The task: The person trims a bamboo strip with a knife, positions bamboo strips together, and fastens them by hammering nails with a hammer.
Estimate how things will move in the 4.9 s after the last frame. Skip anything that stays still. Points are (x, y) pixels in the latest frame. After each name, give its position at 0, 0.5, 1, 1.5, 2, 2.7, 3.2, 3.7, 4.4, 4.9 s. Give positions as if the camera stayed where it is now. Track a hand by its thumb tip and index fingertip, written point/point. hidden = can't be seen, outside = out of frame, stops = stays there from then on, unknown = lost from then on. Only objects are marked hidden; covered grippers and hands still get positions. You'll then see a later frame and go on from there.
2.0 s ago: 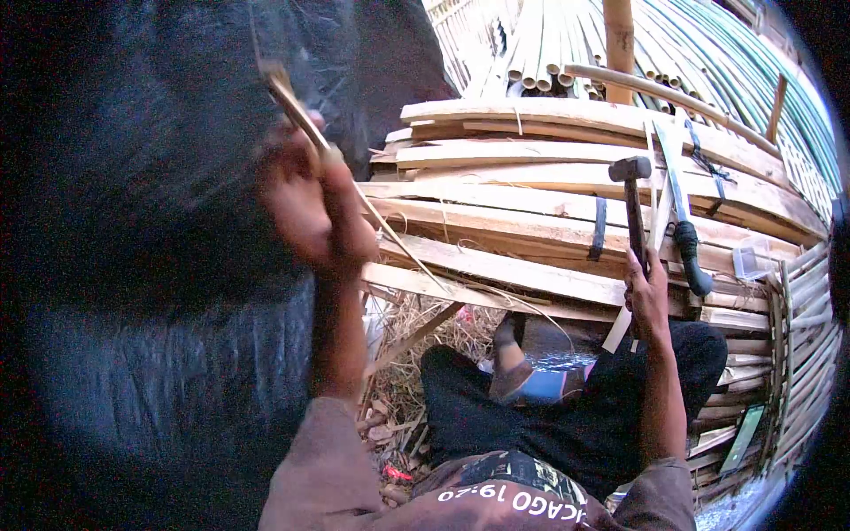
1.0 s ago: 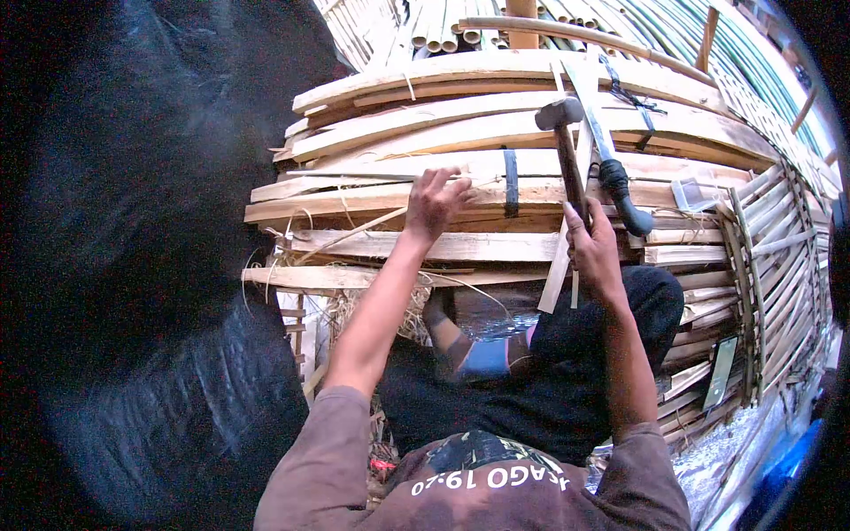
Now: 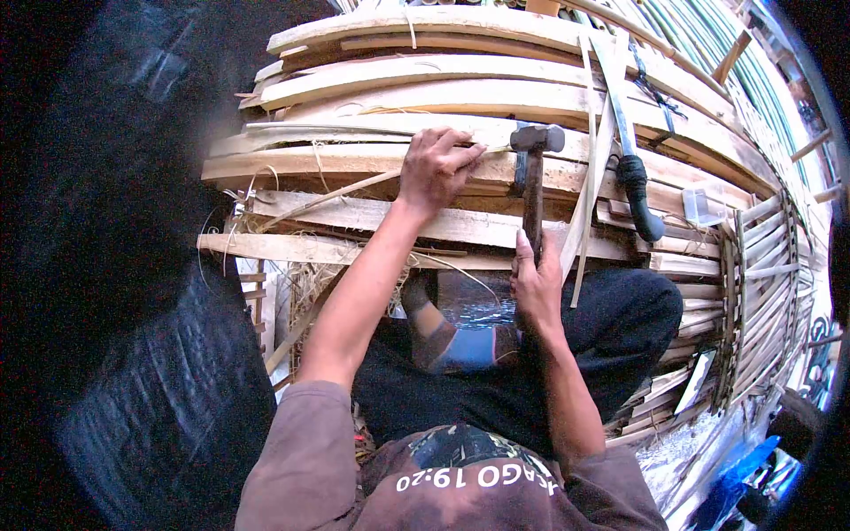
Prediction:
hammer with wooden handle: (534, 190) (525, 190) (526, 188) (530, 186) (534, 185) (559, 172) (552, 218) (562, 226) (560, 227) (564, 171)
thin greenish bamboo strip: (369, 133) (367, 132) (367, 134) (368, 135) (364, 141) (364, 135) (372, 134) (365, 128) (375, 143) (345, 227)
thin pale bamboo strip: (375, 179) (372, 180) (375, 178) (376, 178) (380, 179) (381, 177) (375, 176) (368, 135) (378, 151) (348, 235)
left hand: (477, 161)/(484, 151) (476, 161)/(479, 150) (474, 158)/(481, 150) (472, 163)/(482, 148) (483, 167)/(485, 150) (478, 168)/(483, 150) (480, 160)/(479, 148) (480, 123)/(476, 117) (493, 134)/(492, 125) (471, 170)/(459, 156)
right hand: (521, 237)/(523, 238) (512, 234)/(517, 238) (515, 230)/(525, 233) (523, 229)/(537, 233) (529, 225)/(547, 228) (550, 226)/(561, 228) (538, 255)/(536, 266) (546, 263)/(543, 270) (542, 263)/(538, 269) (553, 205)/(554, 211)

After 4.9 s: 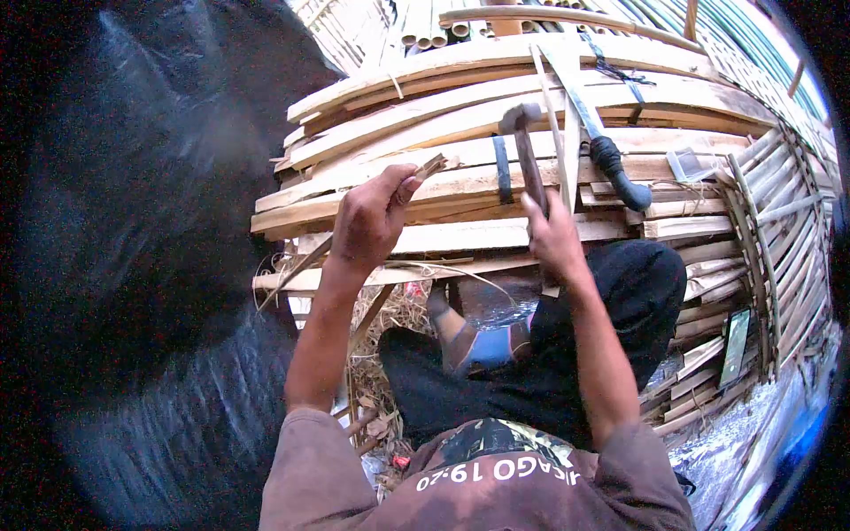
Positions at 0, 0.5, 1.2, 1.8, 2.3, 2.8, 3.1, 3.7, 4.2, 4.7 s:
hammer with wooden handle: (530, 167) (499, 162) (509, 174) stops
thin greenish bamboo strip: (340, 232) (383, 277) (414, 307) (411, 317) (413, 308) (400, 254) (390, 246) (339, 225) (355, 219) (337, 195)
thin pale bamboo strip: (343, 238) (383, 282) (416, 311) (412, 320) (415, 312) (448, 252) (458, 242) (508, 201) (523, 240) (499, 261)
left hand: (416, 180)/(411, 173) (393, 225)/(409, 231) (422, 228)/(451, 241) (443, 244)/(446, 249) (417, 218)/(432, 223) (411, 150)/(420, 165) (404, 136)/(410, 149) (373, 171)/(382, 182) (405, 167)/(404, 164) (407, 170)/(403, 155)
right hand: (525, 199)/(534, 204) (514, 188)/(529, 179) (456, 237)/(446, 222) (473, 238)/(464, 218) (412, 301)/(415, 278) (440, 214)/(435, 231) (441, 192)/(437, 208) (466, 179)/(472, 207) (484, 199)/(485, 216) (465, 198)/(466, 215)

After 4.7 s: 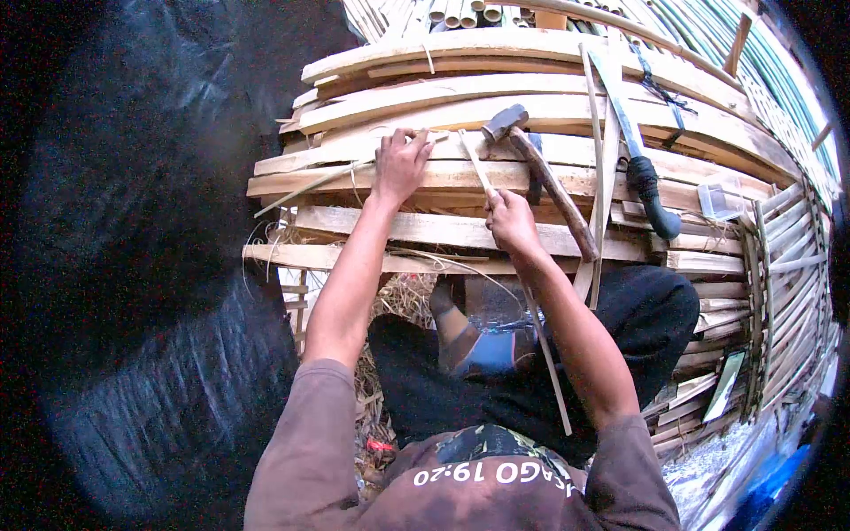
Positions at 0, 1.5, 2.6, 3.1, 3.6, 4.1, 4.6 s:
hammer with wooden handle: (542, 173) (542, 173) (496, 183) (498, 151) (489, 177) (526, 171) (526, 127)
thin pale bamboo strip: (517, 265) (486, 274) hidden (482, 275) (482, 277) (481, 278) (477, 271)
left hand: (430, 151)/(428, 135) (484, 306)/(488, 306) unknown
right hand: (490, 193)/(487, 211) (477, 203)/(468, 212) (535, 210)/(539, 187) (545, 185)/(553, 162) (536, 205)/(542, 179) (557, 194)/(568, 174) (562, 150)/(580, 135)

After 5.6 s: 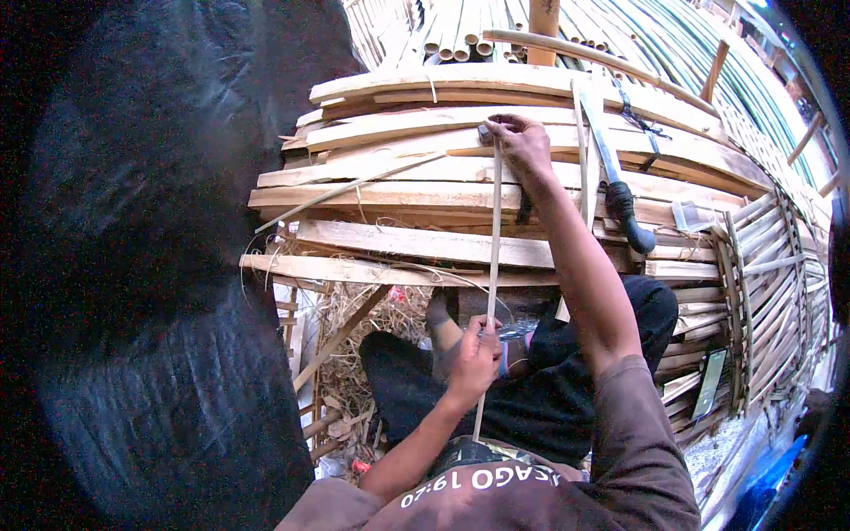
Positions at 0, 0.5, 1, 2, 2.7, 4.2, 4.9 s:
thin greenish bamboo strip: (349, 186) (349, 186) (349, 186) (349, 186) (349, 186) (432, 207) (475, 217)
thin pale bamboo strip: (493, 281) (503, 281) (510, 283) (508, 274) (348, 184) (422, 192) (455, 233)
left hand: (493, 323)/(499, 325) (500, 327)/(506, 329) (502, 328)/(509, 333) (503, 322)/(510, 326) (345, 198)/(340, 189) (435, 211)/(431, 211) (457, 243)/(462, 243)
right hand: (487, 121)/(490, 120) (507, 122)/(511, 117) (510, 143)/(519, 139) (532, 146)/(542, 149) (526, 247)/(534, 248) (468, 255)/(461, 245) (477, 265)/(477, 272)

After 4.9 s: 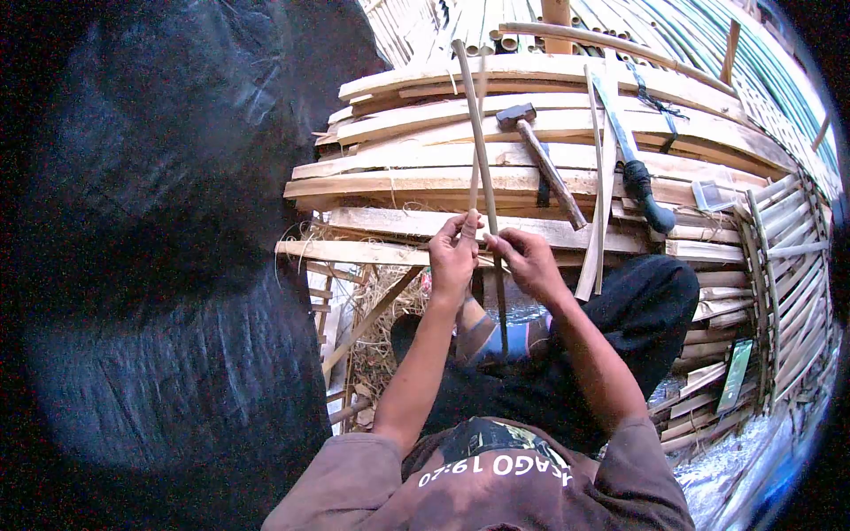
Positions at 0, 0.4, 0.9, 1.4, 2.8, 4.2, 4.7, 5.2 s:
thin greenish bamboo strip: (487, 192) (486, 213) (477, 215) (473, 215) (477, 172) (491, 170) stops
thin pale bamboo strip: (471, 210) (479, 220) (476, 220) (475, 218) (466, 179) (486, 174) stops
left hand: (473, 219)/(479, 220) (476, 231)/(481, 220) (477, 216)/(475, 220) (475, 220)/(473, 218) (472, 160)/(469, 163) (487, 163)/(480, 163) stops
right hand: (492, 239)/(493, 247) (496, 238)/(501, 241) (488, 245)/(494, 248) (485, 246)/(492, 254) (531, 214)/(532, 206) (507, 229)/(511, 226) (519, 208)/(519, 205) (496, 163)/(502, 157)

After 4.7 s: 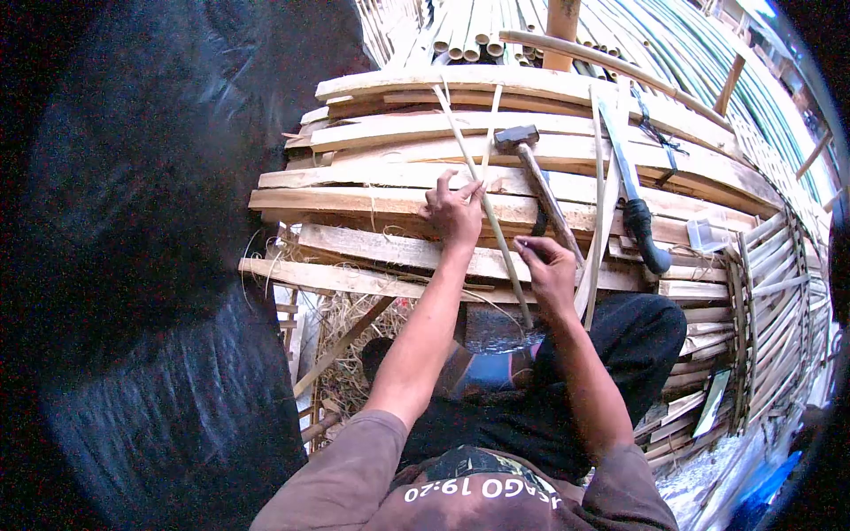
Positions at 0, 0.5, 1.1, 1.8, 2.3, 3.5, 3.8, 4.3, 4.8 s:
thin greenish bamboo strip: (486, 203) (488, 203) (489, 209) (523, 223) (493, 230) (493, 220) (492, 219) (492, 209) (490, 212)
thin pale bamboo strip: (478, 203) (476, 204) (476, 209) (458, 218) (464, 219) stops
left hand: (480, 190)/(477, 182) (482, 191)/(479, 185) (483, 201)/(479, 186) (463, 211)/(456, 196) (464, 220)/(462, 210) (469, 232)/(469, 216) (462, 235)/(461, 219) (459, 226)/(456, 212) (465, 227)/(462, 213)
right hand: (519, 246)/(518, 241) (495, 192)/(501, 185) (499, 242)/(503, 237) (547, 260)/(542, 253) (521, 252)/(513, 246) (509, 267)/(503, 253) (503, 267)/(498, 253) (517, 238)/(508, 227) (511, 241)/(500, 228)

